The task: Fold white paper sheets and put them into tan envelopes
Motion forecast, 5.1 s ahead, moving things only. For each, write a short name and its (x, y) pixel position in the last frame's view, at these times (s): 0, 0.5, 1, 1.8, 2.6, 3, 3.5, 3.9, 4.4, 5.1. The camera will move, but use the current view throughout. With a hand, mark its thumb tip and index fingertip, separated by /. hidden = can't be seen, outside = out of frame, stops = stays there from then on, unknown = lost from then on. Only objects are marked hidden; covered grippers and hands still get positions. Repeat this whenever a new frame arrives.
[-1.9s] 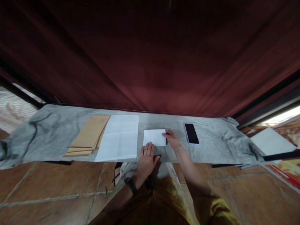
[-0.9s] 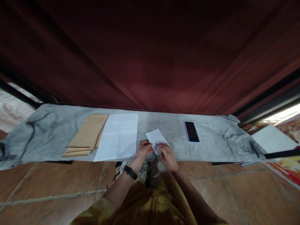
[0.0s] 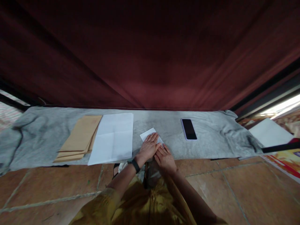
folded white paper: (152, 139) (153, 139) (153, 140) (152, 141) (151, 141) (151, 141) (152, 141) (152, 139) (144, 138) (145, 137)
left hand: (160, 144)/(159, 136) (157, 140)/(157, 132) (159, 142)/(158, 132) (156, 166)/(157, 154) (156, 167)/(157, 154) (156, 167)/(157, 155) (155, 167)/(157, 155) (146, 167)/(149, 155) (72, 149)/(64, 144) (79, 155)/(69, 149)
right hand: (155, 156)/(152, 150) (156, 159)/(152, 152) (156, 166)/(151, 156) (163, 154)/(160, 146) (153, 134)/(151, 129) (160, 146)/(157, 139) (163, 144)/(162, 141) (160, 143)/(161, 144) (150, 143)/(151, 141) (151, 145)/(151, 140)

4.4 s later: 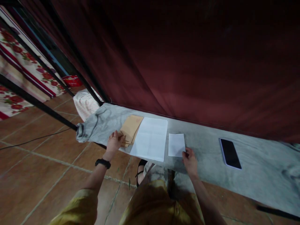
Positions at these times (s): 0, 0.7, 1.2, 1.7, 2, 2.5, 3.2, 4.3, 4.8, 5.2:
tan envelope: (130, 128) (130, 131) (130, 130) (119, 118) (144, 141) (158, 154) (169, 180) (166, 182) (164, 183) (163, 184)
left hand: (123, 137)/(119, 132) (125, 143)/(120, 136) (122, 140)/(117, 138) (123, 133)/(119, 136) (158, 154)/(155, 152) (172, 170)/(170, 166) (169, 202)/(175, 163) (170, 201)/(175, 171) (166, 191)/(178, 176) (160, 185)/(179, 179)
right hand: (183, 152)/(183, 150) (184, 155)/(184, 150) (184, 155)/(184, 150) (182, 156)/(183, 151) (172, 155)/(170, 149) (172, 164)/(171, 164) (188, 183)/(183, 183) (191, 182)/(192, 173) (189, 187)/(183, 186) (181, 187)/(177, 184)

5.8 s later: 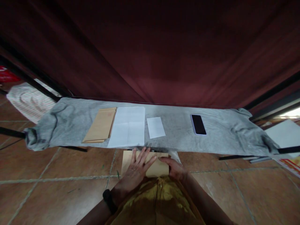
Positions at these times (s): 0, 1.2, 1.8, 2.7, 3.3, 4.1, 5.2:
folded white paper: (156, 128) (156, 128) (155, 127) (165, 126) (167, 124) (162, 130) (161, 129)
tan envelope: (145, 164) (131, 151) (126, 147) (126, 146) (128, 144) (130, 144) (132, 145)
left hand: (144, 168)/(155, 157) (137, 158)/(134, 139) (133, 152)/(131, 134) (132, 152)/(131, 133) (133, 152)/(131, 132) (136, 150)/(134, 133) (137, 153)/(136, 134)
right hand: (156, 161)/(155, 156) (167, 129)/(165, 128) (160, 128)/(164, 126) (168, 129)/(169, 131) (169, 131)/(171, 130) (163, 136)/(163, 137) (165, 134)/(167, 138)

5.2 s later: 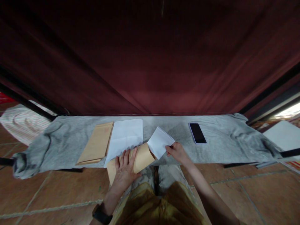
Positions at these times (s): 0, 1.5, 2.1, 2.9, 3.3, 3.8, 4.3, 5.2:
folded white paper: (160, 142) (166, 145) (167, 149) (160, 154) (157, 152) (157, 157) (158, 156) hidden
tan envelope: (131, 162) (137, 165) (137, 165) (139, 162) (139, 159) (141, 160) (142, 161) (152, 135)
left hand: (137, 171)/(134, 150) (141, 176)/(143, 153) (142, 174)/(141, 152) (144, 171)/(141, 151) (143, 167)/(140, 151) (145, 167)/(142, 153) (145, 169)/(143, 153) (146, 157)/(142, 143)
right hand: (165, 147)/(167, 152) (162, 156)/(164, 157) (164, 155)/(166, 161) (169, 155)/(165, 160) (161, 159)/(157, 158) (158, 160)/(156, 162) (161, 161)/(158, 163) (164, 152)/(164, 151)

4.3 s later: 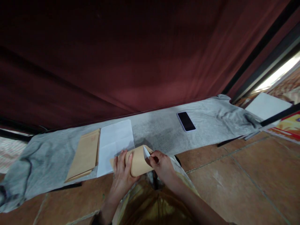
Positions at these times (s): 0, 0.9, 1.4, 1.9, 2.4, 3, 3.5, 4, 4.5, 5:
tan envelope: (132, 162) (139, 134) (148, 131) (144, 133) stops
left hand: (138, 169)/(132, 155) (136, 158)/(127, 145) (144, 155)/(143, 144) (144, 150)/(142, 142) (144, 151)/(146, 145) (146, 154)/(148, 147) (146, 149)/(148, 147) (144, 148)/(146, 149) (146, 152)/(149, 144) (157, 155)/(155, 146)
right hand: (151, 158)/(149, 161) (154, 148)/(154, 147) (147, 145)/(148, 145) (157, 150)/(156, 150) (158, 146)/(154, 143) (157, 147)/(154, 144) (158, 144)/(156, 144) (158, 142)/(157, 143) stops

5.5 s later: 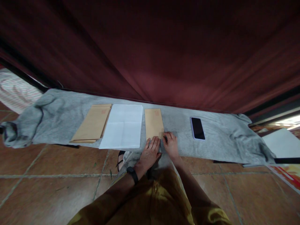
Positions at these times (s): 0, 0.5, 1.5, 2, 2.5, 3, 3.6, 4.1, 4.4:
left hand: (161, 153)/(161, 141) (157, 151)/(160, 142) (156, 150)/(160, 142) (153, 151)/(158, 142) (153, 153)/(154, 140) (154, 149)/(157, 138) (156, 150)/(158, 138) stops
right hand: (164, 137)/(163, 136) (159, 147)/(156, 139) (159, 146)/(158, 139) (160, 146)/(158, 138) (162, 145)/(162, 138) (162, 145)/(161, 138) (170, 142)/(169, 134) (193, 129)/(204, 128) (192, 128)/(202, 127)

